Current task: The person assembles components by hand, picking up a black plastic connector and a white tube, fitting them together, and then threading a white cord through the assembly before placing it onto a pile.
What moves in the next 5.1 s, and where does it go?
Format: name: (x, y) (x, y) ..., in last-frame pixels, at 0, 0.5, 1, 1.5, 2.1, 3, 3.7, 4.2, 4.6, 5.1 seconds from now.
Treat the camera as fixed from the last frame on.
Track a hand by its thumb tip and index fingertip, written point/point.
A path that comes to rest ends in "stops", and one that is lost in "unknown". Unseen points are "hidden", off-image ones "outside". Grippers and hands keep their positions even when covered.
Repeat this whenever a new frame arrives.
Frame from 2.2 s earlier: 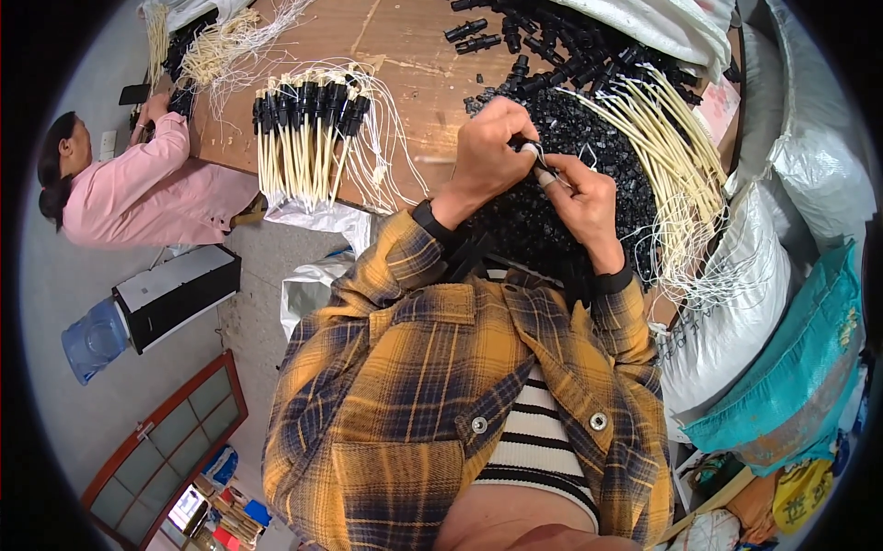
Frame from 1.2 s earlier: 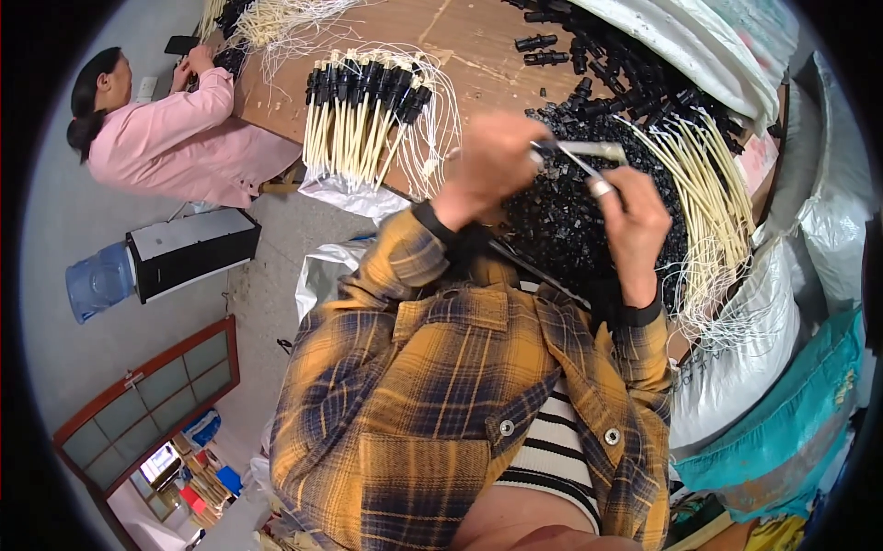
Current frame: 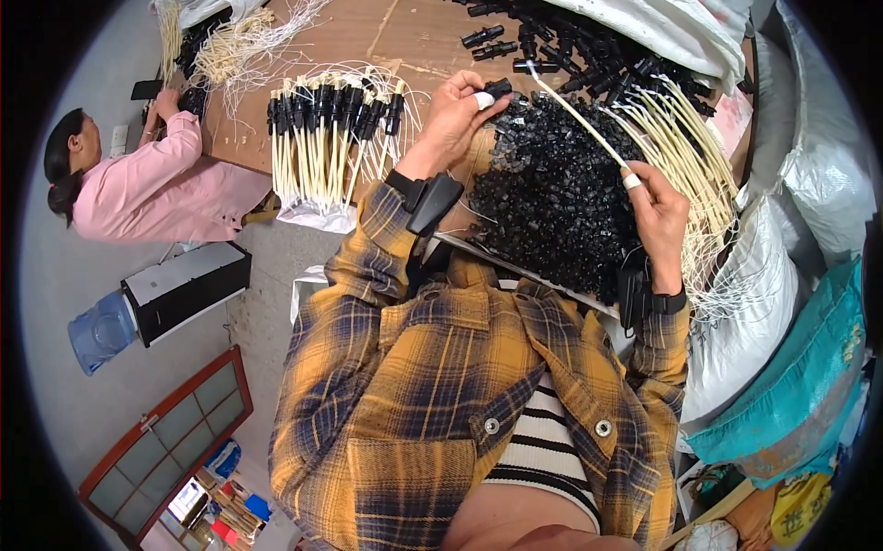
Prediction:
black plastic connector: (493, 92) (555, 181) (534, 149) (534, 162) (544, 173) (558, 190) (557, 171) (534, 154) (538, 168) (532, 178)
cream tube with white cord: (589, 129) (532, 172) (556, 135) (507, 161) (520, 172) (536, 188) (539, 161) (557, 165) (525, 166) (516, 176)
small black plastic clip: hidden hidden hidden hidden hidden (489, 107) (561, 167) (554, 166) (548, 166) hidden
left hand: (488, 89)/(490, 76) (544, 191)/(572, 177) (546, 163)/(554, 153) (521, 167)/(545, 150) (545, 175)/(548, 171) (481, 109)/(494, 97) (557, 169)/(564, 160) (541, 152)/(548, 145) (536, 177)/(556, 156) (531, 181)/(541, 165)
right hand: (628, 175)/(628, 165) (593, 184)/(593, 167) (553, 187)/(560, 167) (573, 177)/(573, 168) (561, 183)/(562, 170) (574, 182)/(571, 184) (570, 170)/(571, 167) (562, 183)/(571, 171) (579, 194)/(570, 166) (576, 199)/(550, 172)

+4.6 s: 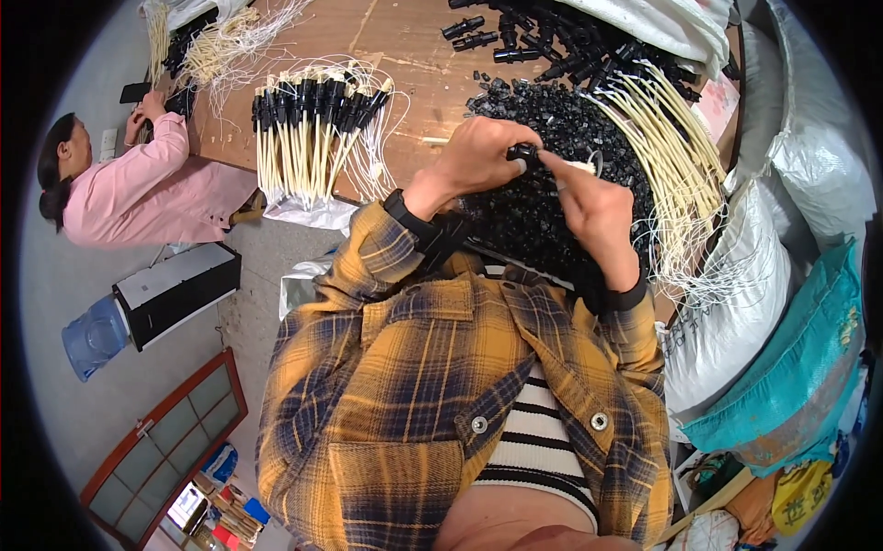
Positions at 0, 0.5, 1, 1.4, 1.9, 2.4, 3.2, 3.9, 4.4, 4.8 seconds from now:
black plastic connector: (519, 153) (517, 162) (478, 134) (375, 107) stops
cream tube with white cord: (508, 153) (500, 163) (469, 137) (356, 137) stops
black plastic connector: (475, 41) (475, 41) (475, 41) (475, 41) (483, 64) (501, 127) (512, 134) (525, 163) (528, 170) (530, 176)
cream tube with white cord: hidden hidden hidden hidden (627, 133) (547, 151) (534, 121) (485, 159) (489, 173) (510, 177)
left hand: (519, 164)/(539, 142) (514, 167)/(524, 152) (475, 140)/(481, 125) (430, 86)/(429, 58) (477, 77)/(473, 65) (493, 116)/(515, 107) (526, 155)/(529, 143) (514, 174)/(543, 144) (517, 174)/(524, 171) (465, 101)/(478, 91)
right hand: (563, 179)/(552, 151) (560, 184)/(533, 157) (533, 161)/(537, 150) (557, 178)/(561, 161) (650, 161)/(659, 159) (589, 178)/(584, 159) (535, 174)/(539, 159) (542, 172)/(538, 158) (536, 179)/(532, 167) (554, 173)/(551, 168)

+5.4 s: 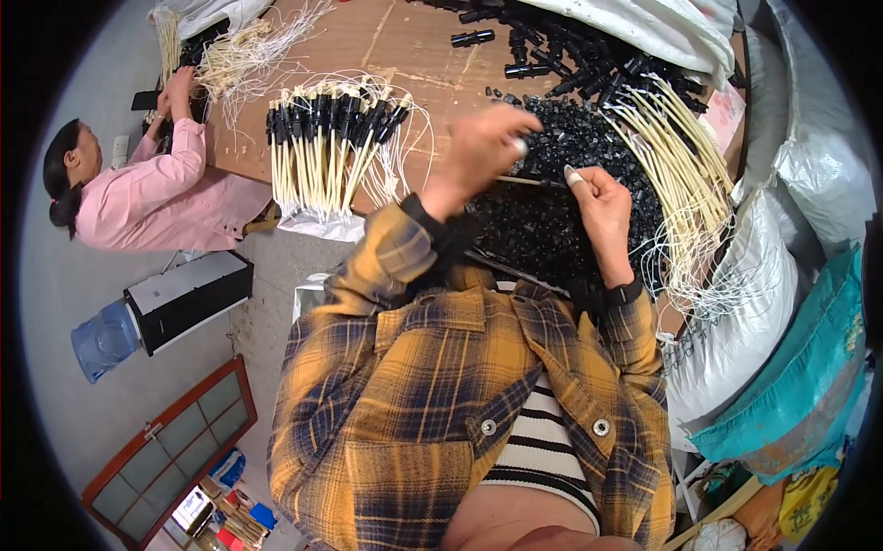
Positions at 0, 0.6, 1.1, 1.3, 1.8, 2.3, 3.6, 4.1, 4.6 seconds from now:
black plastic connector: (556, 186) (551, 175) (541, 172) (536, 177) (511, 176) (389, 114) (397, 123) stops
cream tube with white cord: (535, 182) (534, 179) (525, 163) (514, 170) (482, 167) (370, 145) (378, 154) stops
black plastic connector: (472, 37) (472, 37) (472, 37) (472, 37) (472, 37) (472, 37) (544, 175) (580, 188) (544, 147)
cream tube with white cord: hidden hidden hidden hidden hidden hidden (567, 187) (597, 195) (567, 135)
small black plastic clip: (528, 139) (555, 165) hidden hidden hidden hidden hidden hidden hidden
left hand: (520, 138)/(534, 121) (547, 163)/(552, 158) (533, 180)/(556, 159) (529, 181)/(542, 162) (511, 179)/(520, 177) (411, 108)/(399, 82) (537, 159)/(552, 155) (569, 191)/(593, 177) (551, 159)/(556, 156)
right hand: (570, 177)/(568, 180) (559, 178)/(562, 173) (576, 184)/(571, 177) (573, 202)/(557, 174) (533, 186)/(539, 184) (558, 179)/(563, 159) (574, 198)/(575, 188) (637, 215)/(663, 159) (557, 198)/(559, 174)

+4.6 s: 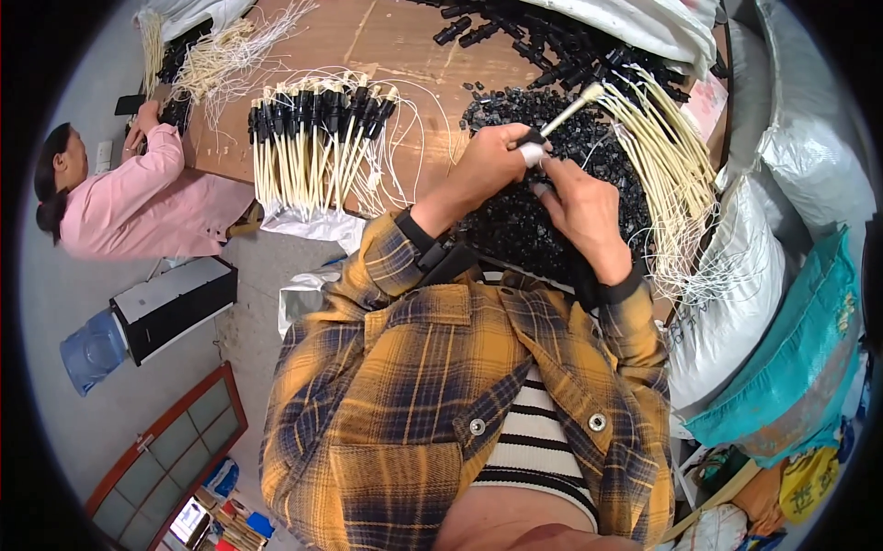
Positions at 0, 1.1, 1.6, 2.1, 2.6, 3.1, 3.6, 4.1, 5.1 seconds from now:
black plastic connector: (527, 139) (516, 155) (529, 174) (543, 174) (555, 173) (546, 161) (538, 152) (541, 164) (461, 125)
cream tube with white cord: (549, 127) (513, 156) (532, 177) (534, 180) (533, 169) (540, 168) (544, 159) (533, 163) (489, 117)
small black plastic clip: hidden hidden hidden hidden (476, 90) (547, 152) (543, 154) hidden hidden
left hand: (533, 150)/(539, 148) (501, 164)/(526, 147) (520, 187)/(548, 156) (526, 179)/(527, 177) (468, 97)/(486, 76) (545, 155)/(561, 127) (536, 150)/(547, 142) (533, 168)/(548, 150) (461, 135)/(468, 113)
right hand: (541, 189)/(542, 165) (556, 174)/(556, 166) (540, 184)/(543, 167) (535, 184)/(536, 172) (568, 170)/(565, 173) (554, 161)/(550, 158) (564, 167)/(570, 164) (569, 187)/(562, 163) (545, 157)/(555, 135)

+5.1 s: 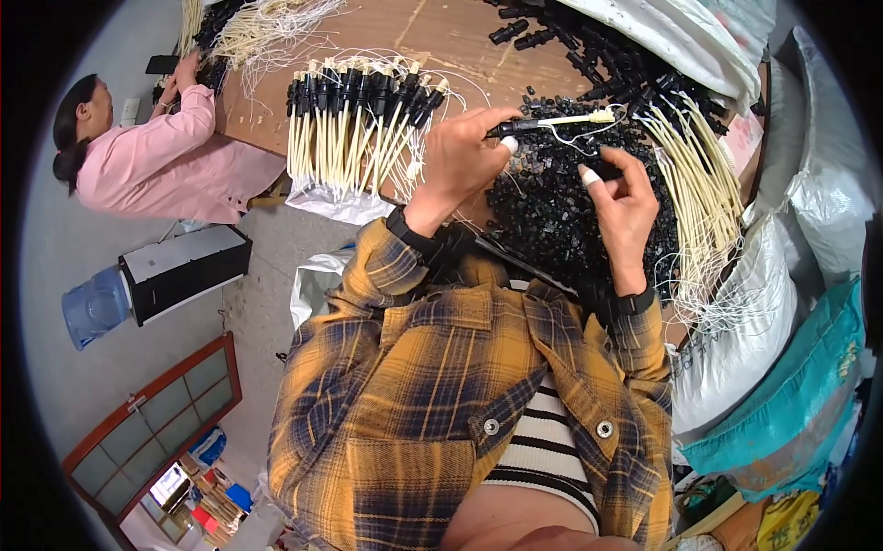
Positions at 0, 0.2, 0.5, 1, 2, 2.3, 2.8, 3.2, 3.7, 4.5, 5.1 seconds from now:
black plastic connector: (513, 127) (502, 127) (405, 94) (412, 99) (428, 108) stops
cream tube with white cord: (542, 123) (530, 123) (385, 125) (391, 128) (404, 136) stops
black plastic connector: (535, 39) (535, 39) (535, 39) (530, 38) (594, 193) (515, 124) (550, 155) (561, 169) (573, 176) (590, 187) (586, 174)
cream tube with white cord: hidden hidden hidden (659, 162) (551, 172) (533, 117) (525, 154) (527, 162) (547, 174) (565, 182) (568, 170)
small black plastic clip: hidden hidden hidden hidden hidden hidden hidden hidden hidden (579, 138) (589, 169)
left hand: (511, 136)/(521, 116) (497, 131)/(505, 113) (395, 100)/(391, 84) (524, 56)/(533, 40) (586, 189)/(601, 182) (527, 140)/(528, 133) (536, 157)/(560, 142) (547, 174)/(576, 159) (563, 171)/(575, 162) (568, 135)/(583, 125) (581, 170)/(593, 165)
right hand: (590, 170)/(602, 150) (564, 177)/(555, 172) (619, 189)/(604, 178) (672, 181)/(678, 174) (610, 186)/(611, 165) (659, 203)/(657, 185) (596, 181)/(594, 171) (583, 185)/(584, 176) (580, 185)/(585, 174) (606, 182)/(600, 182) (594, 180)/(597, 174)

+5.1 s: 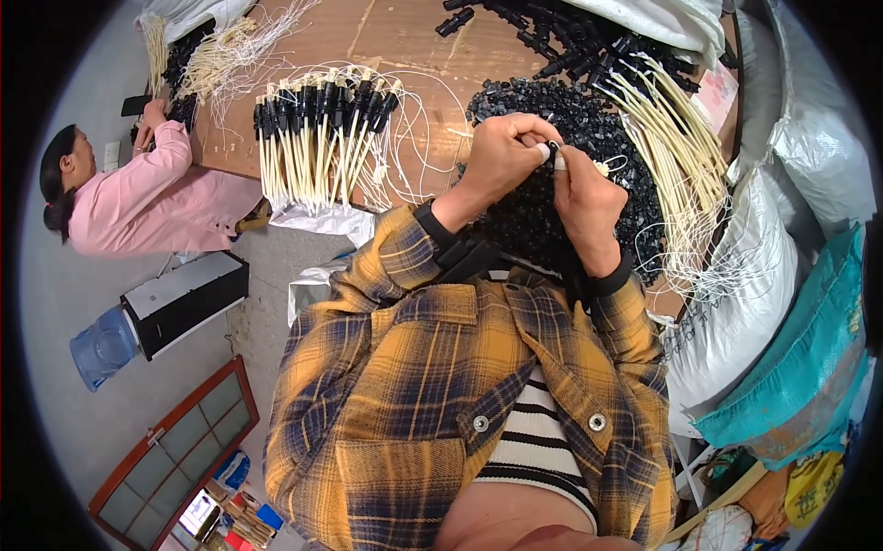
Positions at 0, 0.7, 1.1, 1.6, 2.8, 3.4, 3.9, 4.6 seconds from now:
black plastic connector: (548, 152) (528, 150) (463, 128) (382, 109) stops
cream tube with white cord: (531, 150) (509, 147) (453, 138) hidden (366, 142) stops
black plastic connector: (455, 22) (455, 22) (455, 22) (455, 22) (496, 101) (554, 181) (521, 137) (529, 160)
cream tube with white cord: hidden hidden hidden hidden (572, 145) (527, 174) (540, 124) (498, 157)
left hand: (544, 148)/(556, 141) (527, 158)/(546, 139) (516, 155)/(538, 146) (363, 89)/(350, 54) (493, 112)/(510, 88) (547, 174)/(577, 169) (527, 148)/(541, 133) (515, 166)/(542, 147)
right hand: (559, 156)/(561, 150) (566, 174)/(553, 145) (530, 169)/(540, 161) (529, 166)/(533, 143) (608, 178)/(610, 165) (591, 171)/(588, 156) (547, 173)/(546, 157) (554, 168)/(551, 157)

